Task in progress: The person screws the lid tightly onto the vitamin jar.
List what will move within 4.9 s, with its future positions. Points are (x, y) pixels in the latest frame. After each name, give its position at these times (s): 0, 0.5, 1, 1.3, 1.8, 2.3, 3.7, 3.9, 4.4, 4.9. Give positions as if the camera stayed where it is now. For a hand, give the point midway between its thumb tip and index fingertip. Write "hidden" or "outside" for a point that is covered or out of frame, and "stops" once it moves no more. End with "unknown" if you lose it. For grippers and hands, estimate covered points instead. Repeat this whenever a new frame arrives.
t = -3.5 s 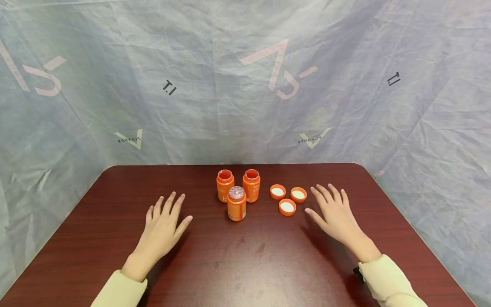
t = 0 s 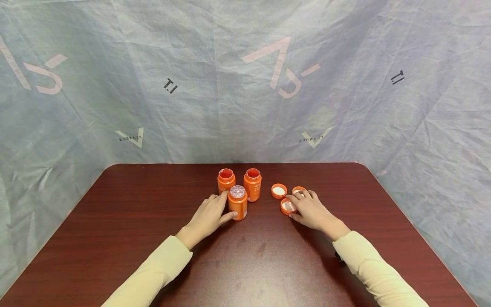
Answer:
orange jar lid: (288, 206) (290, 205) (290, 202) (288, 201) (284, 199) (280, 197) (264, 193) (262, 194) (258, 194) (257, 193)
right hand: (289, 207) (291, 205) (291, 202) (290, 202) (286, 199) (281, 196) (265, 193) (263, 193) (259, 194) (258, 193)

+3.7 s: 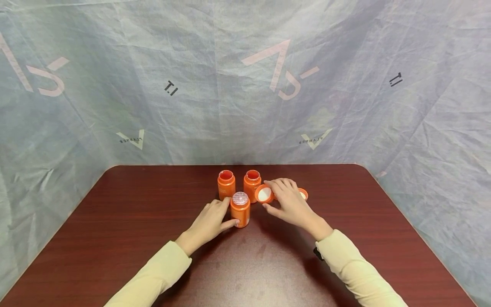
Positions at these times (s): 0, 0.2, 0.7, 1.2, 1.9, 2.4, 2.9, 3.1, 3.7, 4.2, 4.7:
orange jar lid: (264, 194) (262, 195) (258, 195) (257, 194) (255, 194) (252, 193) (248, 194) (247, 194) (244, 195) stops
right hand: (265, 194) (263, 194) (259, 195) (258, 194) (256, 193) (252, 193) (248, 194) (247, 194) (245, 198) (243, 200) (242, 202)

